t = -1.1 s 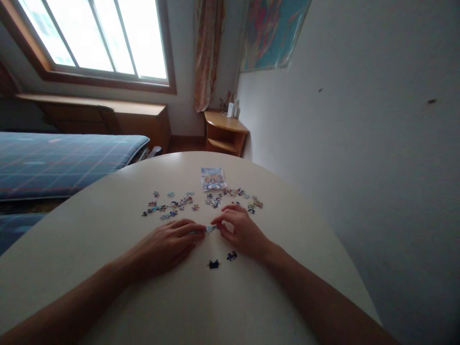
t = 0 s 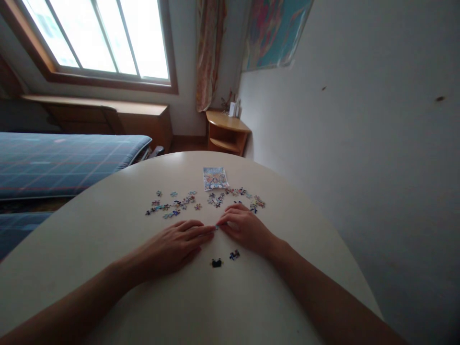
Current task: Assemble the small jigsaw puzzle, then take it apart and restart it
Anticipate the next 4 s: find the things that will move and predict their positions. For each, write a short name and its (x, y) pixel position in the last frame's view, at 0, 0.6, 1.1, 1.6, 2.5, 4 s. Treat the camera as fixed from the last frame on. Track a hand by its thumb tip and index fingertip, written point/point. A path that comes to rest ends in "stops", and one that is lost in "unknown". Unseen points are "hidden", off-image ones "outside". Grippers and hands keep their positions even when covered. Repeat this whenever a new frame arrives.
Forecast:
left hand: (198, 246)/(217, 236) (200, 247)/(215, 237) (199, 246)/(215, 237) (203, 251)/(216, 238) (203, 252)/(216, 239) (197, 233)/(206, 230)
right hand: (220, 225)/(216, 226) (221, 229)/(218, 231) (222, 230)/(218, 232) (228, 229)/(221, 223) (231, 231)/(221, 222) (227, 228)/(224, 231)

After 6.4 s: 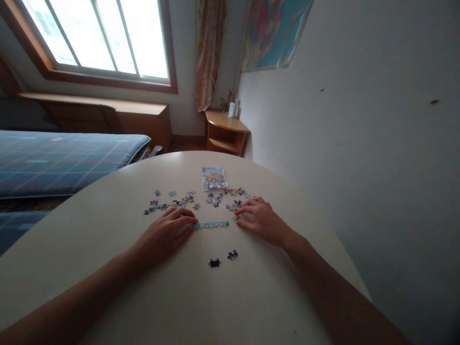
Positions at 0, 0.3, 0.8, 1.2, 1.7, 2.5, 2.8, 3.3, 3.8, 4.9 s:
turquoise and yellow puzzle piece: (236, 218) (235, 220) (234, 223) (228, 226) stops
right hand: (237, 221)/(234, 217) (238, 222)/(237, 221) (238, 223)/(238, 225) (229, 226)/(231, 228) (230, 232)/(226, 225) (231, 232)/(229, 228) (231, 230)/(228, 227) (230, 230)/(224, 227) (230, 230)/(226, 231) (244, 205)/(239, 193)

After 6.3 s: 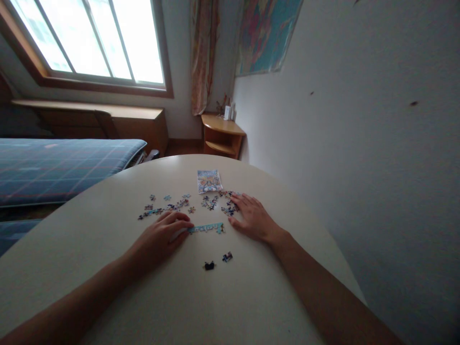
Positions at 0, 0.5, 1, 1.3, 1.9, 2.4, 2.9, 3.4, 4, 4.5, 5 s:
dark blue and white puzzle piece: hidden hidden hidden hidden hidden (246, 210) (246, 210) (246, 210) (246, 210) (243, 215) (240, 217)
right hand: (230, 219)/(230, 198) (230, 217)/(230, 199) (241, 204)/(235, 200) (246, 200)/(241, 198) (251, 205)/(248, 198) (258, 206)/(255, 203) (258, 204)/(255, 202) (259, 205)/(253, 201) (262, 203)/(257, 202) (253, 214)/(253, 214) (263, 208)/(253, 200)

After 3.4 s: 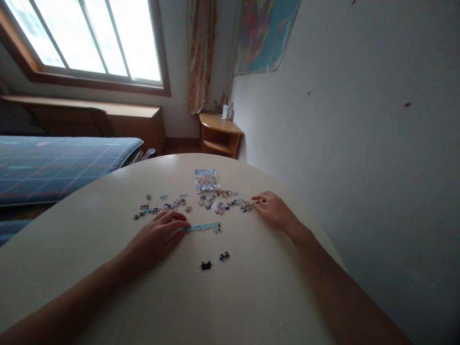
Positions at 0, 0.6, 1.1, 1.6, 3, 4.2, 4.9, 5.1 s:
pale multicolored puzzle piece: hidden hidden hidden hidden (246, 224) (226, 235) (221, 234) (220, 234)
dark blue and white puzzle piece: (244, 209) (244, 209) (240, 214) stops
right hand: (256, 205)/(250, 201) (259, 203)/(253, 201) (250, 213)/(250, 213) (259, 208)/(250, 200) (253, 226)/(249, 225) (226, 242)/(224, 235) (218, 241)/(219, 233) (218, 239)/(220, 232)

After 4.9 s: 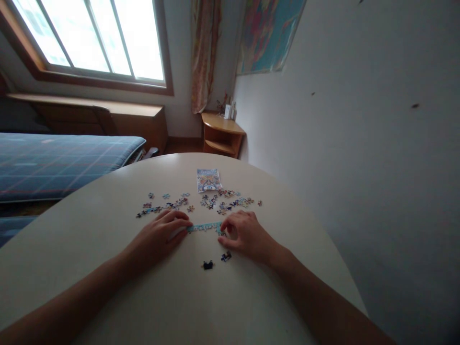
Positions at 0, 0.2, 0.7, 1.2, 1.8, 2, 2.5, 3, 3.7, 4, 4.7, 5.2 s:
greenish multicolored puzzle piece: (246, 216) (246, 216) (246, 216) (246, 216) (246, 221) (239, 224) (203, 244) (193, 236) (190, 242) (195, 244) stops
left hand: (186, 230)/(192, 227) (186, 230)/(192, 227) (185, 230)/(192, 228) (186, 230)/(192, 227) (185, 230)/(192, 227) (185, 229)/(192, 227) (197, 247)/(202, 245) (189, 238)/(190, 239) (185, 244)/(187, 242) (189, 246)/(189, 247) (138, 201)/(143, 195) (137, 201)/(144, 195)
right hand: (220, 241)/(221, 233) (220, 239)/(222, 231) (236, 225)/(233, 224) (250, 216)/(251, 212) (250, 222)/(250, 221) (242, 229)/(242, 227) (207, 249)/(208, 246) (214, 239)/(209, 230) (220, 238)/(211, 233) (220, 238)/(212, 233) (249, 204)/(246, 198) (248, 204)/(245, 199)

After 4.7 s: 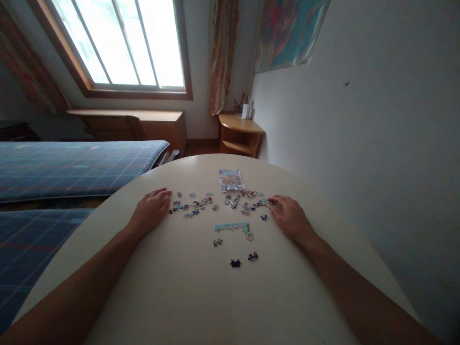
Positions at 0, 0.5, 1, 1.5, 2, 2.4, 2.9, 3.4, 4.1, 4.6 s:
left hand: (168, 200)/(172, 194) (167, 199)/(172, 194) (169, 200)/(177, 192) (173, 199)/(177, 197) (180, 203)/(178, 196) (194, 212)/(198, 197) (200, 222)/(208, 208) (201, 219)/(207, 214) stops

